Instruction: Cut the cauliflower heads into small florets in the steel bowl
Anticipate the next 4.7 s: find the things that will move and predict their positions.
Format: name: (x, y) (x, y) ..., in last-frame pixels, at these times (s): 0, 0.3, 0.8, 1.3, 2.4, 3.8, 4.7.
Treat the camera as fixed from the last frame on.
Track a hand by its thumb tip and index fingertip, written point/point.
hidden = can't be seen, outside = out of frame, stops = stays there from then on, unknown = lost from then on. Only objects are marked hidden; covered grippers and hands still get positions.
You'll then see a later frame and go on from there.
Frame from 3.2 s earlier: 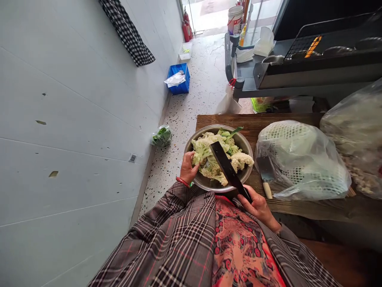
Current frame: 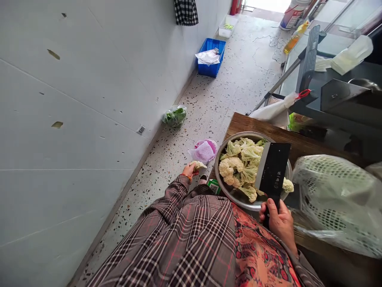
large black cleaver: (274, 174) (271, 172) (278, 172) (303, 181) (337, 104) (327, 98) (327, 98)
cauliflower stem piece: (199, 165) (207, 148) hidden hidden hidden hidden hidden
left hand: (198, 162)/(197, 163) (203, 156)/(200, 157) (205, 160)/(204, 162) unknown
right hand: (268, 199)/(266, 203) (264, 197)/(262, 201) (275, 199)/(271, 204) (302, 209)/(291, 209) (332, 114)/(332, 108) (297, 172)/(293, 162) (302, 198)/(289, 192)

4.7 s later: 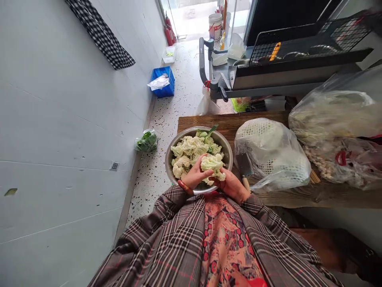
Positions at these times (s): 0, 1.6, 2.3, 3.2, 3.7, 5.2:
small wooden-handled cleaver: (244, 169) (197, 178) (200, 178) (199, 176) (226, 164) (200, 188)
long-stemmed cauliflower piece: (213, 164) (198, 176) (195, 179) (199, 182) (192, 171) hidden
left hand: (210, 171)/(207, 154) (197, 170)/(202, 169) (192, 174)/(196, 172) (200, 178)/(201, 173) (195, 176)/(192, 163) unknown
right hand: (216, 167)/(211, 167) (211, 184)/(204, 177) (213, 182)/(208, 177) (213, 180)/(208, 176) (226, 168)/(229, 173) (217, 186)/(205, 178)

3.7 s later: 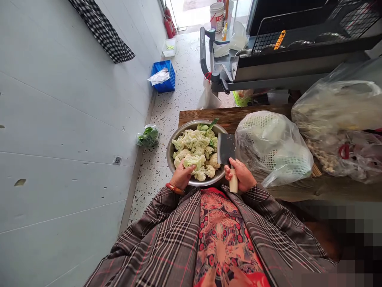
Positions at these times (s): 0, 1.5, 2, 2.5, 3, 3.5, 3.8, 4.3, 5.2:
small wooden-handled cleaver: (227, 155) (202, 178) (207, 178) (204, 166) (212, 160) (207, 166) (243, 154) (239, 157) (231, 156)
long-stemmed cauliflower piece: (194, 163) hidden (203, 162) (199, 160) (202, 164) (196, 162) (191, 164) (196, 174) (196, 174)
right hand: (228, 159)/(230, 164) (218, 176)/(206, 169) (215, 179)/(204, 168) (211, 172)/(205, 164) (213, 167)/(208, 161) (211, 172)/(205, 167) (237, 158)/(235, 166) (233, 160)/(231, 167) (227, 159)/(225, 166)

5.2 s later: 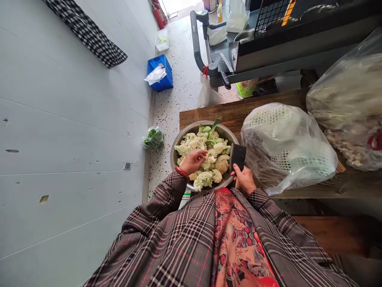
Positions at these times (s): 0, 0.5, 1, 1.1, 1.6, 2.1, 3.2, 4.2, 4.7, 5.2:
small wooden-handled cleaver: (238, 161) (237, 161) (236, 161) (236, 161) (237, 160) (237, 159) (236, 159) (240, 161) (257, 168) (294, 153)
plastic bag with perforated baskets: (288, 147) (288, 147) (288, 147) (288, 147) (288, 147) (288, 147) (288, 147) (288, 147) (288, 147) (281, 141)
large cauliflower chunk: (196, 143) (198, 142) (193, 141) (195, 139) (201, 151) (202, 161) stops
bunch of green cauliflower leaves: (209, 129) (209, 129) (209, 129) (209, 129) (209, 129) (209, 129) (209, 133) (199, 132) (204, 135) (209, 137)
left hand: (203, 155)/(206, 153) (204, 149)/(197, 135) (182, 139)/(189, 135) (183, 139)/(189, 135) (194, 147)/(199, 138) (206, 138)/(207, 130) (203, 129)/(203, 131) (198, 136)/(198, 135) unknown
right hand: (233, 164)/(232, 170) (233, 165)/(233, 172) (233, 165)/(233, 173) (233, 165)/(232, 173) (233, 164)/(233, 174) (233, 164)/(234, 175) (233, 165)/(234, 175) (236, 164)/(235, 174) (251, 169)/(245, 171) (286, 156)/(282, 154)

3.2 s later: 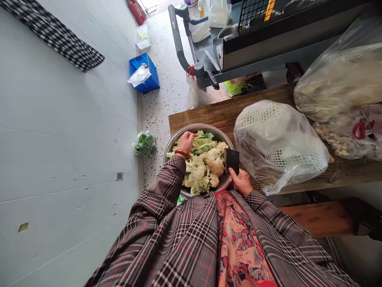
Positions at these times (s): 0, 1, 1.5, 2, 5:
small wooden-handled cleaver: (232, 163) (236, 165) (254, 171) (288, 152) (269, 166)
plastic bag with perforated baskets: (280, 145) (280, 145) (280, 145) (275, 141) (281, 101)
bunch of green cauliflower leaves: (202, 139) (192, 138) (197, 141) (203, 143) (170, 170)
left hand: (195, 134)/(196, 137) (190, 143)/(191, 142) unknown
right hand: (230, 169)/(232, 180) (233, 169)/(232, 178) (248, 173)/(242, 174) (281, 157)/(276, 154) (264, 166)/(264, 173)

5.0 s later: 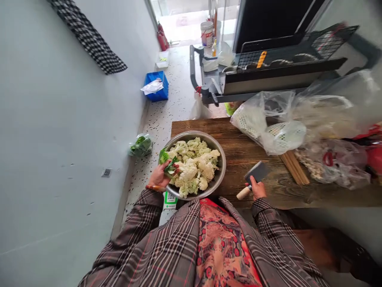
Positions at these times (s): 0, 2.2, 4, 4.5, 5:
small wooden-handled cleaver: (254, 177) (216, 193) (234, 171) stops
large cauliflower chunk: (188, 170) (188, 170) (193, 161) (198, 157) (200, 156)
bunch of green cauliflower leaves: (167, 161) (157, 157) hidden hidden hidden
left hand: (171, 162)/(170, 161) (153, 158)/(153, 159) (190, 167)/(188, 165) (192, 150)/(188, 156) (194, 157)/(191, 151)
right hand: (250, 176)/(249, 183) (216, 193)/(222, 199) (230, 173)/(233, 178) (231, 171)/(233, 176) (232, 172)/(236, 177)

